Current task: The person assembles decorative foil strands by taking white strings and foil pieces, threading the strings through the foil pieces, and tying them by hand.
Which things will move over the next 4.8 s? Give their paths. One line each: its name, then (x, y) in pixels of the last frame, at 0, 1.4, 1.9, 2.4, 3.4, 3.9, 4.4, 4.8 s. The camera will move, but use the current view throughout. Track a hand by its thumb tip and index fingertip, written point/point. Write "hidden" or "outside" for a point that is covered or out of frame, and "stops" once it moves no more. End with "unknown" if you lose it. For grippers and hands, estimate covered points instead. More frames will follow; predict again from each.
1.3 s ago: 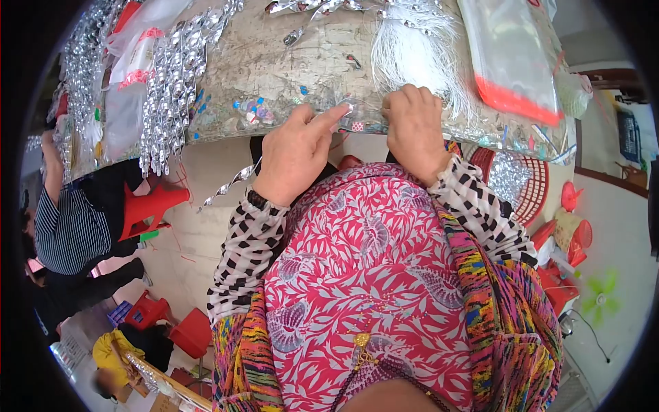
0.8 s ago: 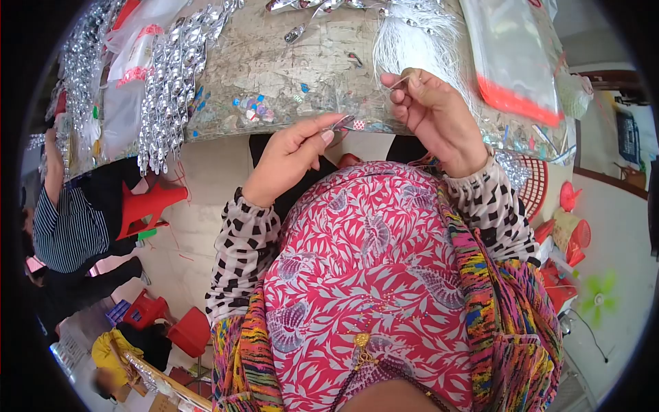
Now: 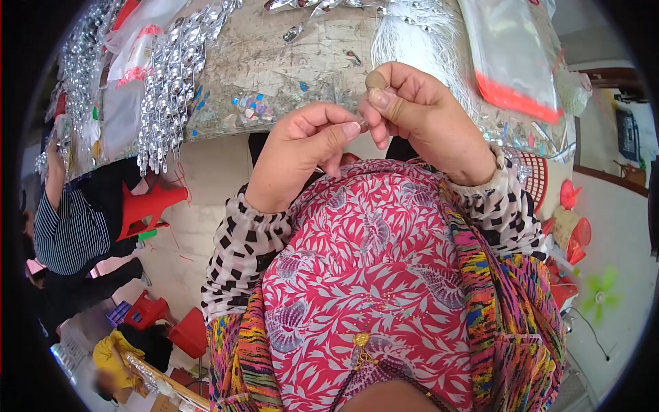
thin white string: (366, 115) (359, 136) (360, 138) (358, 140) (345, 121) (355, 155) (359, 159) (358, 143)
left hand: (352, 127)/(359, 126) (349, 143)/(351, 147) (344, 138)/(347, 140) (344, 134)/(346, 134) (343, 128)/(346, 127) (352, 140)/(351, 144) (355, 151)/(357, 153) (349, 135)/(351, 135)
right hand: (372, 94)/(370, 105) (372, 132)/(359, 118) (372, 146)/(368, 145) (378, 151)/(368, 158) (367, 152)/(353, 136) (367, 136)/(365, 117) (369, 166)/(352, 140) (362, 144)/(355, 116)

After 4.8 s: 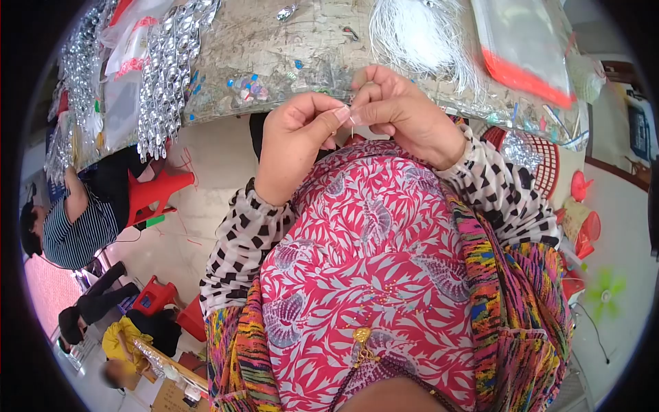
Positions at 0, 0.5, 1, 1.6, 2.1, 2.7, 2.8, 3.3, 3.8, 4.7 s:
twisted silver foil strand: hidden hidden (233, 179) (292, 149) (155, 83) hidden hidden hidden hidden hidden
thin white string: (351, 119) (368, 83) (332, 120) (310, 117) hidden hidden hidden hidden hidden hidden
twisted silver foil strand: (287, 11) (287, 11) (287, 11) (287, 11) (287, 11) (287, 11) (292, 6) outside (160, 221) (337, 72)
left hand: (341, 111)/(345, 112) (340, 125)/(342, 122) (314, 130)/(316, 131) (289, 154)/(300, 165) (145, 74)/(137, 73) (265, 16)/(258, 8) (295, 6)/outside (183, 45)/(186, 40) (89, 248)/(97, 241) (364, 85)/(358, 82)
right hand: (355, 121)/(348, 92) (397, 59)/(394, 34) (421, 94)/(398, 45) (379, 49)/(372, 30) (341, 90)/(334, 81) (341, 94)/(335, 88) (342, 95)/(335, 89) (346, 91)/(339, 85) (391, 48)/(381, 40) (410, 79)/(411, 72)

